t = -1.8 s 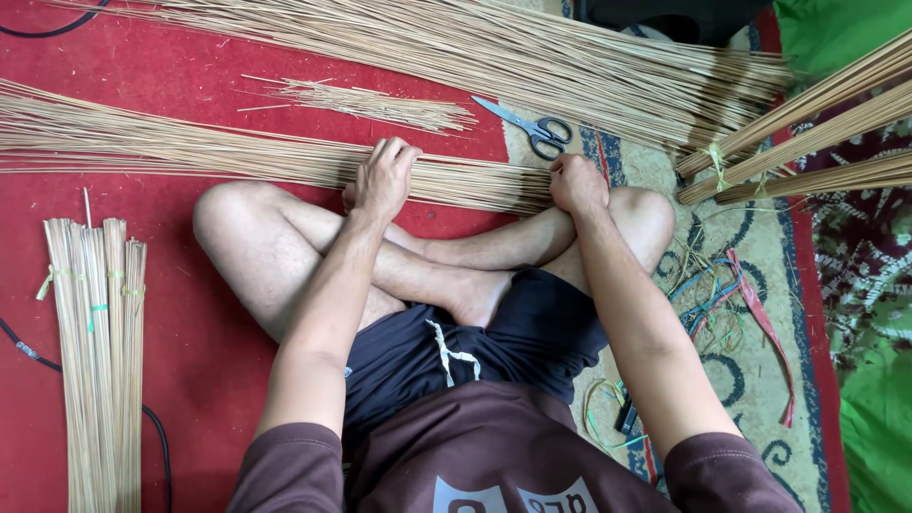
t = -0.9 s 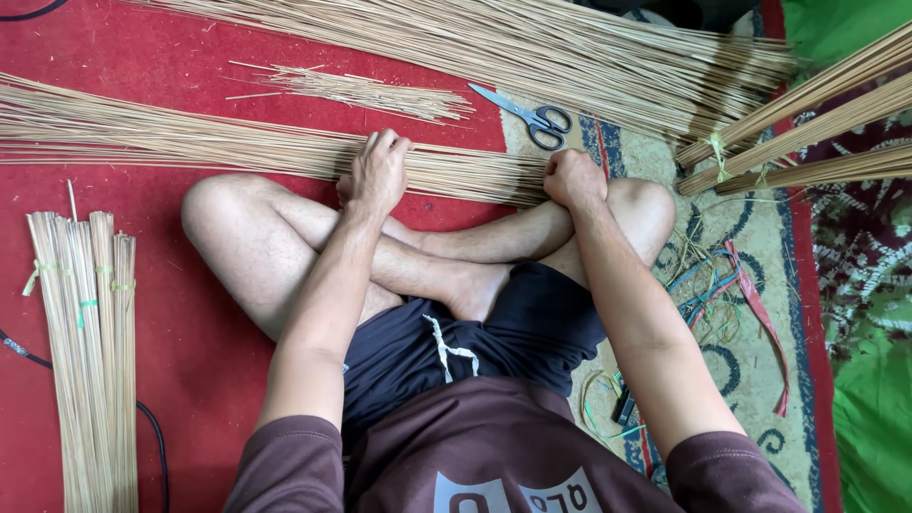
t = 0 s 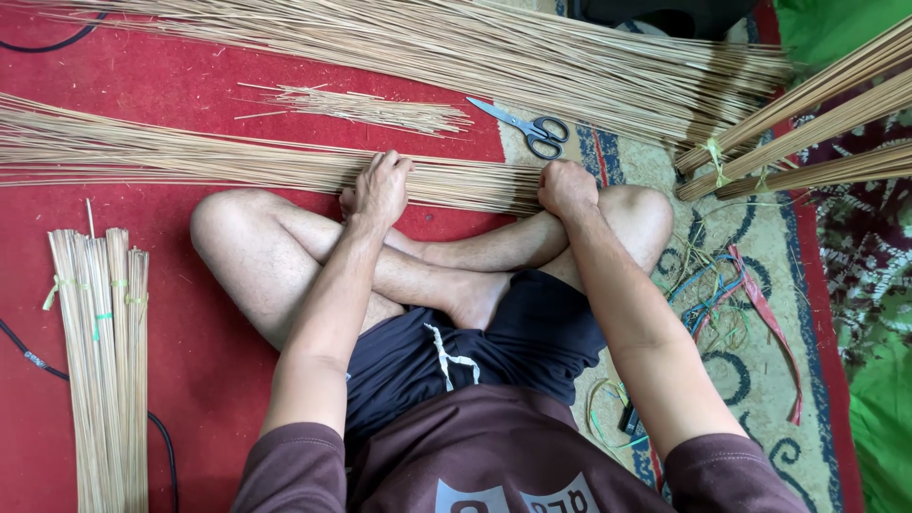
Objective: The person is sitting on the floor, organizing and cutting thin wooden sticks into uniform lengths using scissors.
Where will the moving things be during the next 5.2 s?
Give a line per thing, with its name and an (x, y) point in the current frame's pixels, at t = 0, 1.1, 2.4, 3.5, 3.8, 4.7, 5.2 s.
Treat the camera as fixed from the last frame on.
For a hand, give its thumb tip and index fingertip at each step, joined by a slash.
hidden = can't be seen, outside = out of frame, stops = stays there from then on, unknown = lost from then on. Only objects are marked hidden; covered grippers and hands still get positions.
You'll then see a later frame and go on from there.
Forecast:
pair of long thin sticks: hidden hidden (297, 170) (306, 178) (308, 178) (453, 179) (516, 206)
left hand: (399, 179)/(410, 171) (402, 172)/(402, 164) (413, 161)/(403, 164) (409, 165)/(406, 166) (410, 171)/(410, 170) (459, 189)/(452, 187) (456, 188)/(447, 190)
right hand: (542, 189)/(544, 191) (535, 170)/(536, 159) (561, 154)/(570, 145) (568, 151)/(570, 139) (577, 150)/(577, 140) (563, 205)/(563, 202) (549, 215)/(554, 217)

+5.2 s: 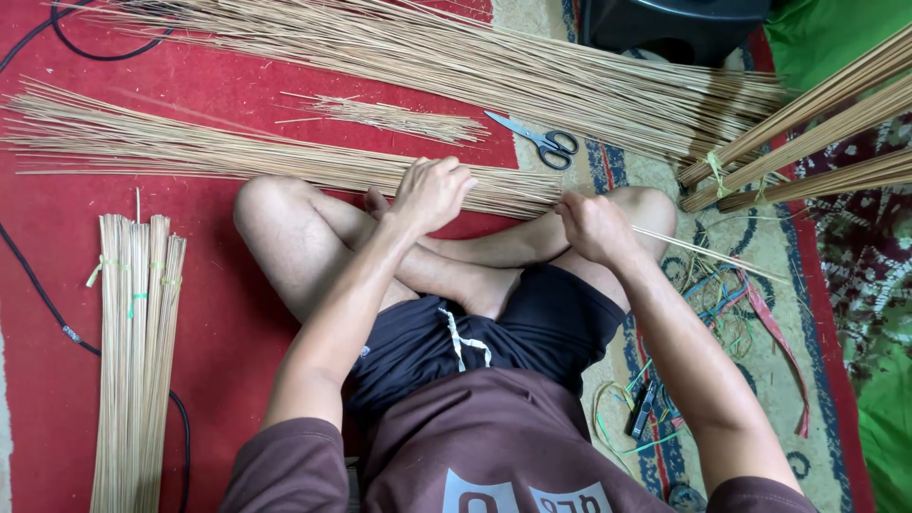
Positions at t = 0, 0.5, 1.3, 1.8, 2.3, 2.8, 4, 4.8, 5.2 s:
black-handled scissors: (539, 140) (539, 140) (539, 140) (539, 140) (539, 140) (539, 140) (546, 125) (494, 144) (472, 154)
pair of long thin sticks: (527, 201) (571, 221) (637, 253) (651, 284) (709, 325) (692, 371) (587, 276) (598, 296) (592, 297)
left hand: (472, 182)/(463, 184) (493, 194)/(484, 195) (462, 187)/(457, 188) (486, 199)/(482, 199) (453, 176)/(444, 182) (505, 181)/(502, 143) (435, 167)/(433, 147) (449, 166)/(458, 155) (450, 167)/(459, 158)
right hand: (558, 210)/(563, 214) (539, 215)/(537, 212) (557, 220)/(553, 222) (531, 222)/(530, 226) (521, 218)/(516, 230) (527, 210)/(521, 215) (567, 150)/(574, 142) (502, 174)/(533, 163) (478, 182)/(517, 164)

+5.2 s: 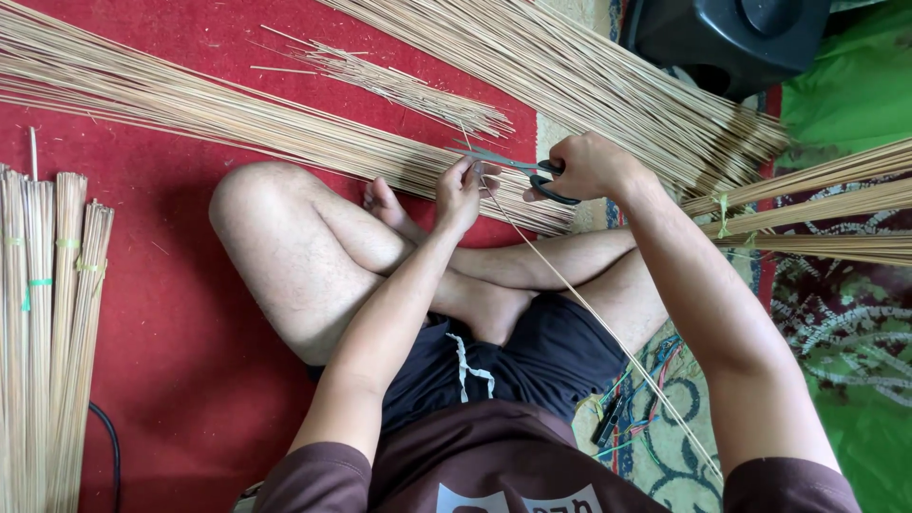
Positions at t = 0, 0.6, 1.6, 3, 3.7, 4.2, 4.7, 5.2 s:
black-handled scissors: (524, 167) (515, 164) (520, 162) (558, 133) (569, 155) stops
pair of long thin sticks: (606, 328) (611, 329) (614, 328) (604, 317) (594, 321) (615, 311) (623, 272) (623, 244)
left hand: (477, 165)/(488, 157) (484, 168)/(494, 161) (482, 165)/(493, 158) (474, 162)/(487, 156) (466, 156)/(477, 149) (489, 155)/(485, 142) (460, 151)/(465, 187) (447, 170)/(457, 167)
right hand: (524, 198)/(564, 185) (518, 195)/(556, 180) (531, 188)/(556, 173) (547, 160)/(580, 162) (538, 175)/(525, 192) (506, 193)/(506, 214) (520, 196)/(514, 210) (533, 196)/(531, 204)

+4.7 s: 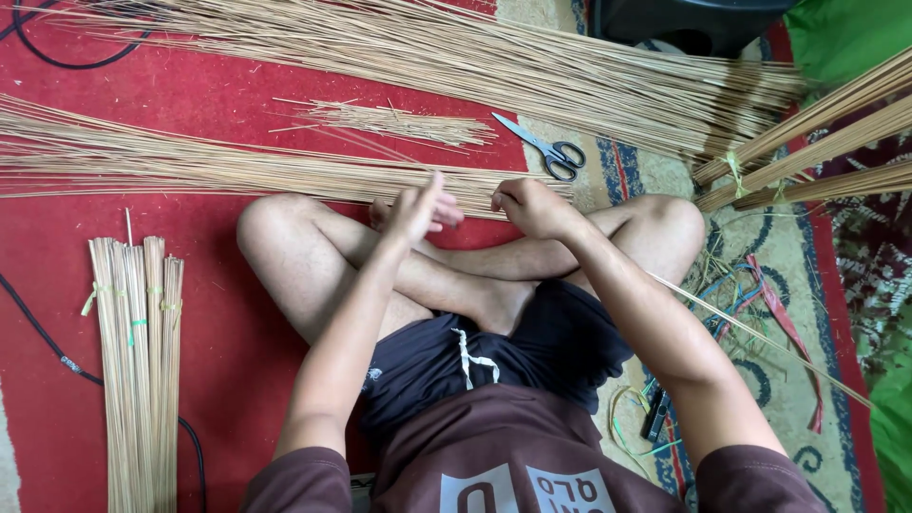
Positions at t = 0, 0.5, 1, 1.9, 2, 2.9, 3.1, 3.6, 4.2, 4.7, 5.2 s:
pair of long thin sticks: (620, 256) (608, 228) (558, 199) (405, 161) (391, 164) (313, 147) (315, 149) hidden hidden hidden hidden
left hand: (434, 169)/(454, 200) (433, 188)/(440, 183) (466, 183)/(471, 180) (439, 170)/(437, 165) (459, 178)/(456, 175) (419, 172)/(418, 170) (415, 166)/(417, 157) (411, 173)/(410, 171) (410, 180)/(410, 177) (407, 179)/(406, 165) (409, 183)/(406, 169)
right hand: (498, 200)/(497, 213) (504, 197)/(508, 205) (504, 189)/(511, 191) (513, 177)/(518, 179) (494, 184)/(499, 185) (565, 182)/(560, 180) (571, 182)/(570, 180) (567, 194)/(567, 195) (561, 196)/(567, 193) (579, 182)/(573, 183) (543, 169)/(571, 157)

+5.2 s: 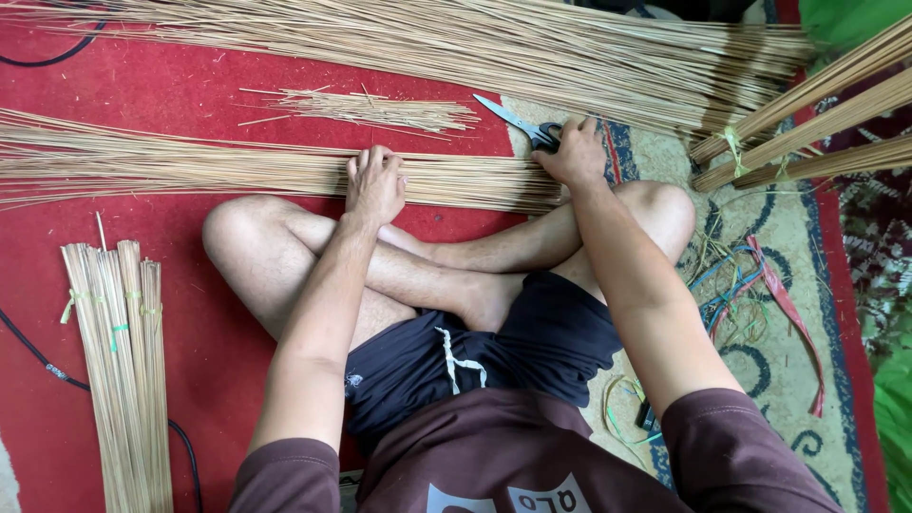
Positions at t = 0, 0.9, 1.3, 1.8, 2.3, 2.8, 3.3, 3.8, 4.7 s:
right hand: (536, 155)/(565, 141) (554, 165)/(548, 155) (555, 170)/(548, 165) (557, 167)/(545, 168) (574, 128)/(569, 158) (568, 122)/(563, 155) (574, 117)/(567, 147) (563, 121)/(569, 153) (554, 131)/(563, 167)

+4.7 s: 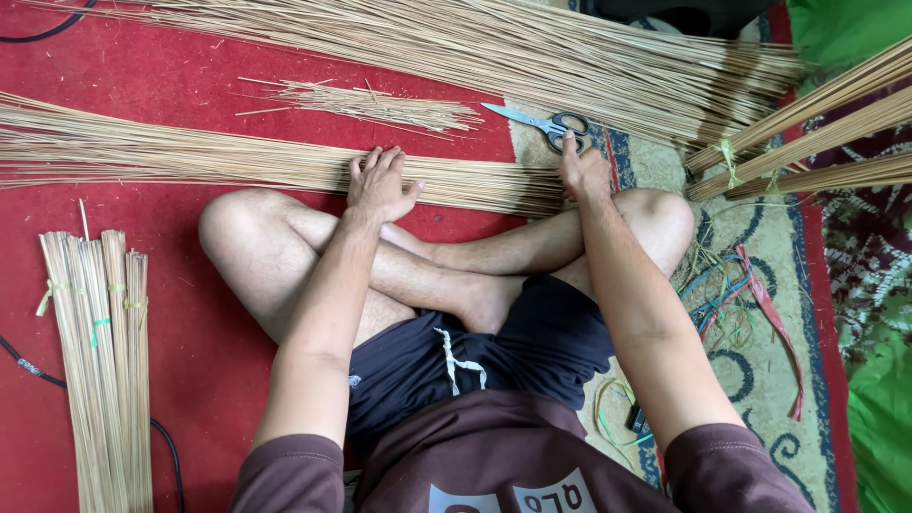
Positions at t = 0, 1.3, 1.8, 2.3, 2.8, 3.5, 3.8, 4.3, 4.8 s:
untied bundle of long thin sticks: (265, 162) (265, 162) (265, 162) (267, 163) (269, 158) (260, 150) (252, 148) (240, 155) (239, 145)
left hand: (418, 185)/(401, 157) (418, 186)/(401, 158) (417, 187)/(400, 158) (406, 211)/(400, 153) (392, 189)/(399, 158) (402, 181)/(402, 163) (404, 178)/(401, 157) (391, 176)/(394, 160) (386, 170)/(395, 152)
right hand: (566, 134)/(570, 171) (580, 129)/(578, 168) (573, 134)/(570, 169) (516, 221)/(513, 155) (523, 214)/(522, 170) (525, 199)/(519, 172) (522, 197)/(521, 174) (522, 145)/(525, 146) (637, 102)/(568, 104)

